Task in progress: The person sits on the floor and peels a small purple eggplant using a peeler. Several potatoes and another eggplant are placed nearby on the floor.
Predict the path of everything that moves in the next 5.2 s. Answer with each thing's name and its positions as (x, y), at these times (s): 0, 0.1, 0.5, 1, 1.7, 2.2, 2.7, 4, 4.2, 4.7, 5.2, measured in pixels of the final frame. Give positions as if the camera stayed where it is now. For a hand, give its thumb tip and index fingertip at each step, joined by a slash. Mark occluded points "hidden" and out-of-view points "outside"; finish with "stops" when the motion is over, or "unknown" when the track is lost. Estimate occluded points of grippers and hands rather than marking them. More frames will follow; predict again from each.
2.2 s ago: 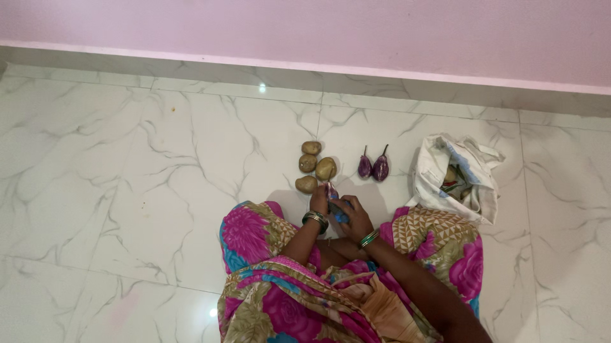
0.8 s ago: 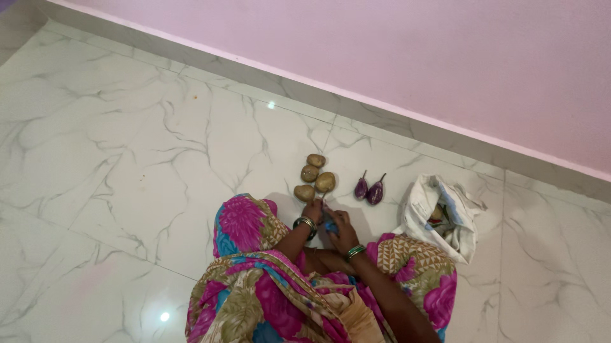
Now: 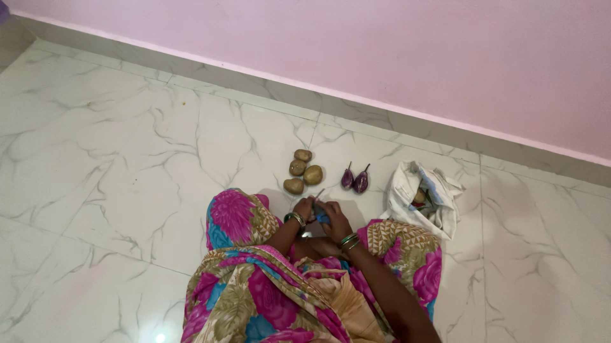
small purple eggplant: (312, 212) (311, 207) (318, 199) (326, 191) (335, 215) (324, 224) (344, 227) (331, 217) (339, 218) (325, 209) (331, 214)
small blue peeler: (323, 216) (318, 217) (328, 194) (332, 178) (344, 199) (329, 219) (349, 201) (338, 213) (349, 202) (333, 218) (342, 211)
left hand: (314, 190)/(315, 201) (316, 191)/(315, 193) (324, 181)/(320, 184) (324, 170)/(318, 181) (336, 200)/(339, 210) (318, 202)/(329, 205) (344, 210)/(342, 207) (325, 202)/(328, 204) (339, 208)/(336, 205) (317, 201)/(321, 203) (327, 201)/(329, 202)
right hand: (323, 223)/(318, 201) (321, 226)/(312, 205) (328, 199)/(323, 180) (330, 180)/(329, 167) (340, 201)/(341, 190) (334, 228)/(329, 206) (349, 201)/(346, 200) (342, 221)/(335, 202) (346, 203)/(346, 196) (337, 228)/(327, 207) (345, 219)/(339, 199)

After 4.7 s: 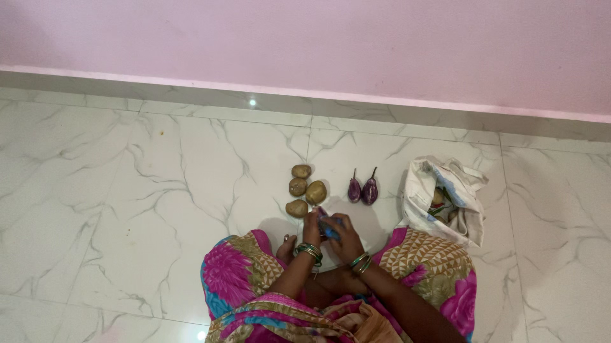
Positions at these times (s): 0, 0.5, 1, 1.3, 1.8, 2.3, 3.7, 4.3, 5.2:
small purple eggplant: (322, 218) (328, 223) (341, 227) (324, 218) (340, 228) (329, 224) (337, 225) stops
small blue peeler: (329, 229) (338, 221) (350, 210) (333, 228) (348, 210) (337, 222) (347, 216) stops
left hand: (314, 210)/(317, 212) (323, 210)/(326, 211) (339, 215)/(338, 214) (316, 209)/(323, 208) (337, 219)/(336, 218) (323, 213)/(325, 215) (334, 215)/(335, 214) (329, 213)/(330, 210) (332, 213)/(333, 210)
right hand: (333, 239)/(324, 218) (342, 230)/(335, 210) (348, 212)/(346, 204) (337, 236)/(331, 216) (345, 212)/(345, 202) (339, 228)/(334, 210) (346, 218)/(343, 205) (344, 224)/(339, 208) (348, 225)/(341, 206)

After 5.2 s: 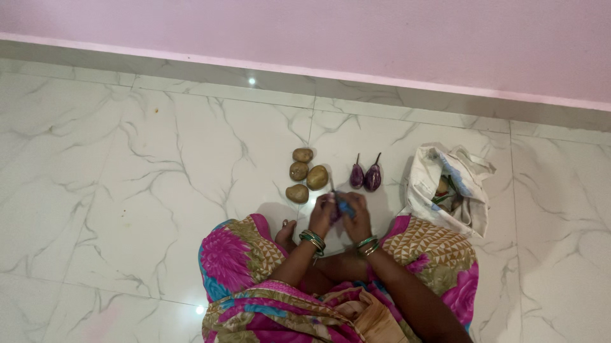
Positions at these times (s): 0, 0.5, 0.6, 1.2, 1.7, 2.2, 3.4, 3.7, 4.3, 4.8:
small purple eggplant: (334, 209) (342, 213) (339, 212) (346, 217) (340, 212) (324, 204) (317, 201) (342, 216) (339, 217) (331, 213)
small blue peeler: (345, 206) (352, 197) (349, 200) (355, 195) (350, 200) (334, 213) (326, 218) (351, 196) (350, 199) (342, 206)
left hand: (331, 199)/(332, 196) (339, 206)/(338, 202) (337, 203)/(335, 197) (344, 209)/(343, 204) (340, 204)/(338, 201) (315, 196)/(320, 198) (307, 193)/(314, 192) (344, 208)/(343, 204) (336, 203)/(340, 206) (327, 194)/(332, 204)
right hand: (348, 212)/(341, 193) (350, 200)/(350, 188) (351, 206)/(347, 189) (352, 197)/(353, 185) (349, 204)/(346, 188) (337, 223)/(328, 205) (330, 230)/(320, 213) (351, 200)/(350, 189) (350, 203)/(347, 189) (346, 215)/(340, 196)

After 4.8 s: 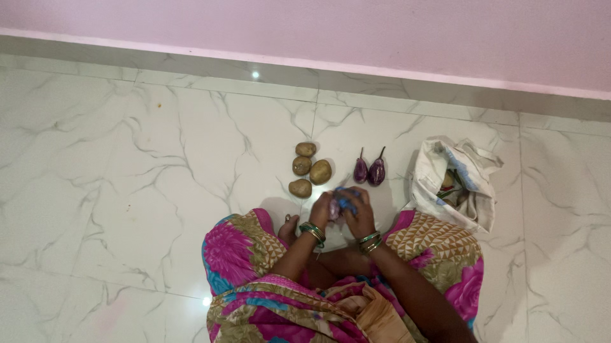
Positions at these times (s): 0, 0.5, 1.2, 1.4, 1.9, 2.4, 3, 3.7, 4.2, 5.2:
small purple eggplant: (334, 208) (323, 196) (330, 206) (344, 214) (339, 209) (328, 199) (324, 197) (336, 207) (327, 195) (318, 195)
small blue peeler: (345, 201) (331, 210) (340, 203) (355, 192) (349, 197) (337, 205) (332, 209) (347, 199) (336, 206) (328, 211)
left hand: (330, 190)/(335, 199) (315, 187)/(324, 188) (324, 192)/(332, 194) (343, 202)/(345, 209) (334, 195)/(338, 198) (318, 189)/(326, 191) (315, 192)/(323, 195) (329, 192)/(336, 194) (316, 186)/(326, 189) (308, 187)/(319, 186)
right hand: (349, 211)/(342, 191) (338, 223)/(327, 205) (343, 214)/(336, 196) (354, 197)/(352, 182) (352, 203)/(346, 186) (342, 216)/(333, 199) (337, 219)/(328, 204) (350, 205)/(344, 188) (340, 216)/(331, 200) (335, 221)/(325, 203)

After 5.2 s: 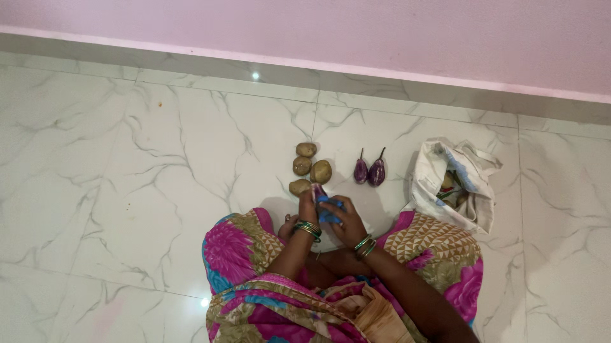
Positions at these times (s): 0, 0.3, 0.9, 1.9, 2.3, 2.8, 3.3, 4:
small purple eggplant: (319, 194) (335, 207) (336, 206) (318, 194) (339, 207) (342, 211) (331, 205) (337, 208)
small blue peeler: (328, 211) (347, 198) (346, 197) (328, 211) (351, 194) (353, 192) (340, 201) (347, 196)
left hand: (309, 186)/(319, 186) (330, 192)/(335, 196) (328, 191)/(335, 193) (307, 183)/(316, 185) (334, 193)/(340, 195) (342, 197)/(342, 200) (325, 189)/(331, 190) (331, 193)/(335, 194)
right hand: (335, 221)/(325, 203) (349, 207)/(344, 188) (349, 205)/(344, 187) (333, 224)/(321, 206) (350, 199)/(348, 183) (353, 197)/(351, 182) (344, 211)/(339, 193) (350, 204)/(345, 185)

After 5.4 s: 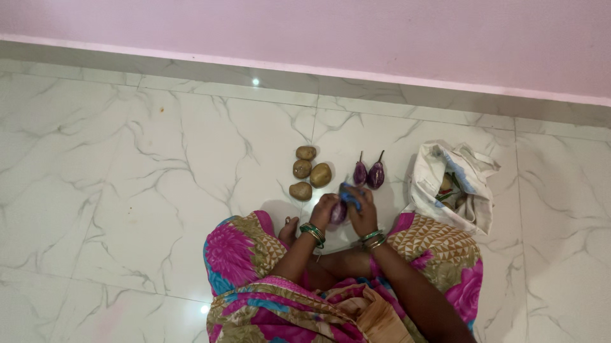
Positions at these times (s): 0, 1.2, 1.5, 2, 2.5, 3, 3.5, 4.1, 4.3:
small purple eggplant: (339, 211) (341, 211) (322, 197) (319, 198) (336, 208) (341, 210) (334, 208) (329, 204) (340, 209)
small blue peeler: (349, 197) (351, 197) (330, 212) (331, 211) (346, 201) (352, 196) (344, 202) (340, 203) (351, 195)
left hand: (335, 196)/(338, 195) (336, 198)/(338, 196) (310, 187)/(319, 187) (311, 186)/(321, 190) (329, 195)/(334, 197) (336, 198)/(338, 199) (327, 192)/(331, 194) (322, 191)/(328, 192) (334, 196)/(338, 198)
right hand: (351, 203)/(348, 186) (350, 201)/(348, 185) (334, 223)/(324, 208) (337, 221)/(328, 202) (350, 207)/(344, 187) (351, 201)/(349, 185) (346, 208)/(342, 192) (343, 212)/(338, 195) (349, 200)/(349, 185)

